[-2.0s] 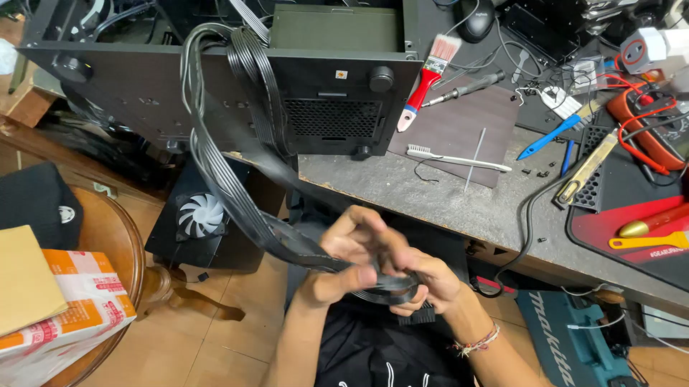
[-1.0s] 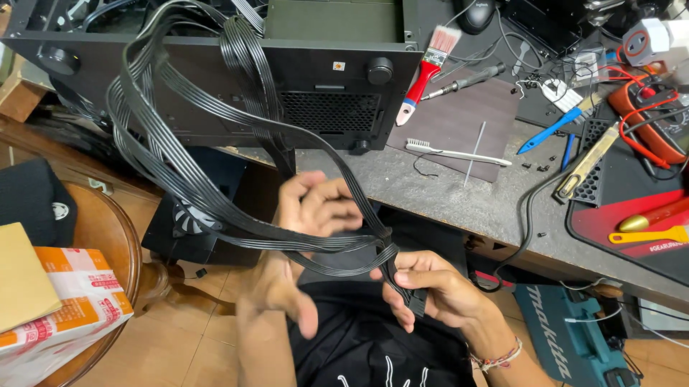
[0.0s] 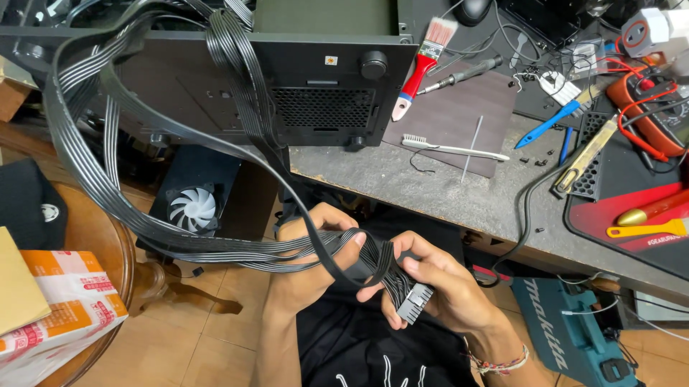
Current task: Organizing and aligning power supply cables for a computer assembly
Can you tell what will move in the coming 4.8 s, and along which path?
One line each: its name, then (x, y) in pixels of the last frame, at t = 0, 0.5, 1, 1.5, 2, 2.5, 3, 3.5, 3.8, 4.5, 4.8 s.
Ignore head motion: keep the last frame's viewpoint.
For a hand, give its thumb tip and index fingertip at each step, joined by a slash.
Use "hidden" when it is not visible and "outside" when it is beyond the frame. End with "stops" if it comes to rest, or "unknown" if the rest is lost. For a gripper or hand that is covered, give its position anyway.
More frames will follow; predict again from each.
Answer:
black flat power supply cable bundle with 24-pin connector: (188, 245) (191, 242) (193, 225) (207, 203) (204, 214) (216, 193) (215, 184) (234, 173) (236, 166) (226, 175) (214, 174)
left hand: (361, 235)/(354, 235) (372, 241)/(361, 237) (365, 230)/(345, 241) (367, 218)/(352, 245) (375, 250)/(368, 249) (373, 233)/(374, 207) (355, 224)/(381, 219) (374, 254)/(380, 212) (366, 226)/(379, 227) (340, 236)/(352, 255) (319, 243)/(333, 238)
right hand: (404, 261)/(394, 263) (382, 264)/(376, 254) (374, 260)/(381, 265) (377, 256)/(371, 246) (378, 255)/(380, 241) (386, 255)/(377, 233) (373, 267)/(387, 286) (378, 268)/(380, 281) (377, 264)/(385, 277) (365, 278)/(363, 269) (353, 270)/(333, 262)

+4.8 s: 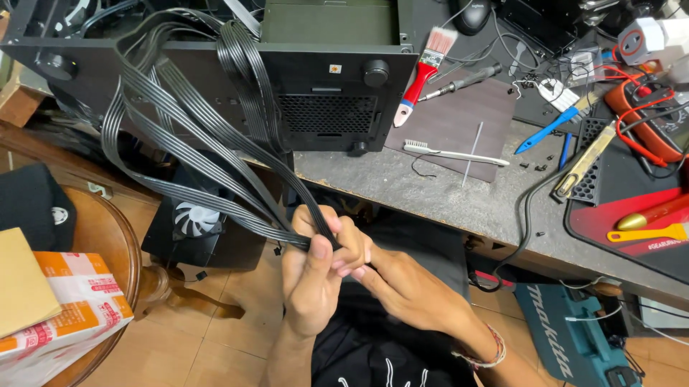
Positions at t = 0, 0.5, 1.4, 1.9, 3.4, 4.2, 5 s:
black flat power supply cable bundle with 24-pin connector: (224, 174) (231, 169) (234, 162) (238, 164) (222, 197) (224, 195) (246, 171)
left hand: (324, 240)/(338, 235) (326, 211)/(349, 219) (321, 200)/(344, 203) (341, 231)/(352, 216) (313, 251)/(297, 240) (327, 260)/(307, 211) (344, 252)/(336, 238)
right hand: (356, 269)/(336, 262) (360, 259)/(355, 274) (362, 252)/(359, 290) (377, 256)/(369, 286) (381, 266)/(390, 295) (380, 268)/(389, 297) (376, 272)/(379, 295)

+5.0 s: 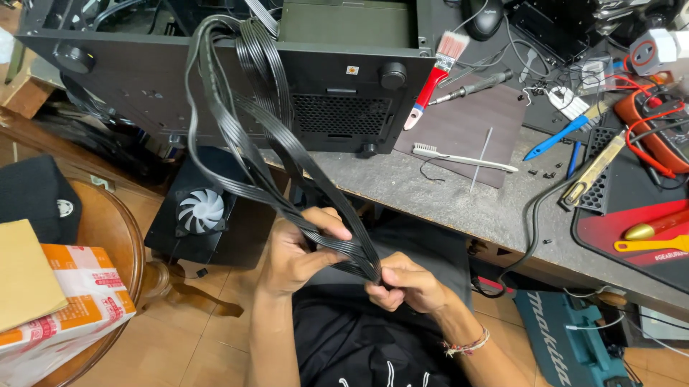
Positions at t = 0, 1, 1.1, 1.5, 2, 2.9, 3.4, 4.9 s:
black flat power supply cable bundle with 24-pin connector: (256, 170) (250, 166) (246, 165) (243, 151) (249, 148) (267, 147) (258, 157) (268, 141)
left hand: (353, 254)/(345, 239) (327, 235)/(324, 216) (313, 217)/(320, 206) (304, 207)/(305, 175) (373, 251)/(374, 222) (369, 249)/(378, 218) (377, 256)/(368, 230) (364, 237)/(342, 188)
right hand: (383, 275)/(385, 298) (391, 263)/(394, 292) (386, 266)/(390, 294) (382, 264)/(376, 285) (395, 251)/(377, 278) (389, 259)/(376, 283) (395, 253)/(385, 289) (390, 238)/(354, 238)

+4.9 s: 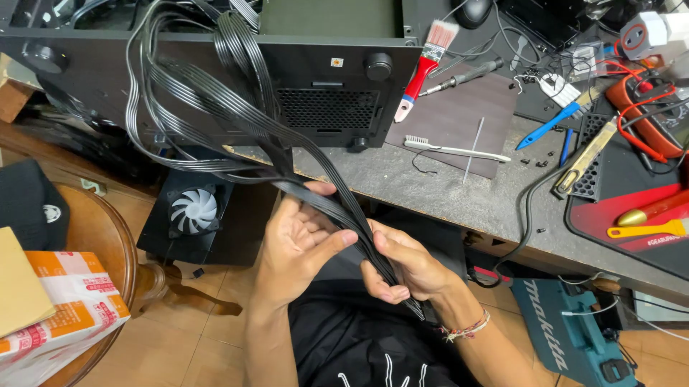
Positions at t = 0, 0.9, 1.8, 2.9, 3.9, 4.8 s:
black flat power supply cable bundle with 24-pin connector: (253, 138) (223, 165) (199, 179) (199, 177) (172, 242) (181, 237)
left hand: (354, 233)/(332, 184) (281, 199)/(251, 162) (258, 216)/(232, 180) (255, 203)/(251, 177) (363, 377)/(394, 359) (381, 283)/(387, 275)
right hand: (382, 233)/(346, 234) (418, 297)/(342, 250) (437, 297)/(376, 255) (435, 285)/(403, 270) (432, 273)/(415, 253) (435, 281)/(409, 267)

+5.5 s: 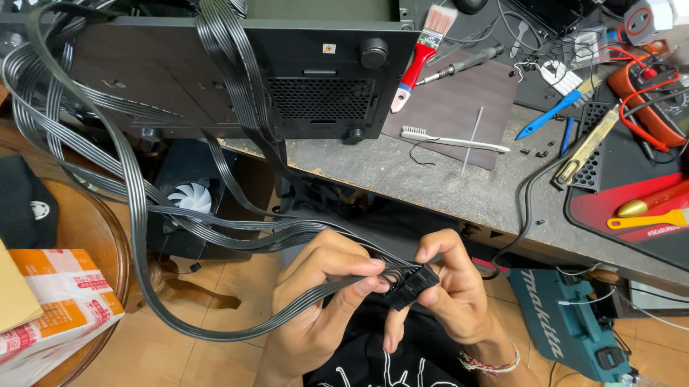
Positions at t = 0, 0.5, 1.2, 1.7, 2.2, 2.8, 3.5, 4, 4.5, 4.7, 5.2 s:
black flat power supply cable bundle with 24-pin connector: (178, 217) (179, 219) (172, 221) (163, 224) (159, 231) (149, 237) (156, 225) (154, 217) (176, 208) (179, 209) (209, 197)
left hand: (371, 278)/(378, 269) (380, 306)/(381, 270) (402, 306)/(385, 282) (406, 309)/(384, 280) (402, 316)/(385, 287) (385, 301)/(370, 296) (336, 274)/(337, 250) (348, 225)/(346, 224) (368, 225)/(368, 230) (363, 233)/(367, 232) (353, 218)/(328, 242)
right hand: (429, 295)/(423, 270) (417, 311)/(424, 277) (425, 318)/(425, 286) (433, 323)/(434, 290) (428, 316)/(432, 283) (422, 320)/(426, 291) (420, 294)/(418, 268) (401, 279)/(395, 256) (371, 253)/(364, 248) (377, 251)/(388, 228) (391, 231)/(388, 215)

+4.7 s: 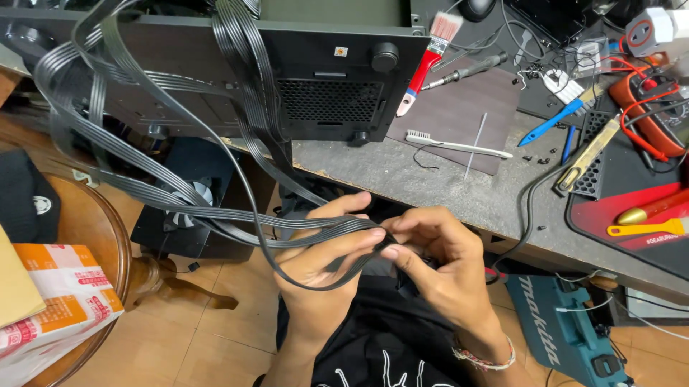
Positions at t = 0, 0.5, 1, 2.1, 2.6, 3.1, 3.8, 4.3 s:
black flat power supply cable bundle with 24-pin connector: (194, 206) (222, 195) (222, 197) (229, 214) (207, 206) (206, 210) (216, 199) (221, 153)
left hand: (374, 233)/(380, 233) (364, 219)/(339, 242) (371, 225)/(374, 230) (372, 250)/(373, 240) (374, 235)/(381, 228) (373, 258)/(386, 241) (368, 236)/(371, 209) (356, 216)/(362, 208)
right hand: (386, 253)/(397, 229) (400, 233)/(396, 217) (396, 241)/(393, 242) (403, 251)/(387, 251) (393, 255)/(388, 251) (393, 258)/(381, 240) (379, 255)/(377, 235) (389, 254)/(379, 238)

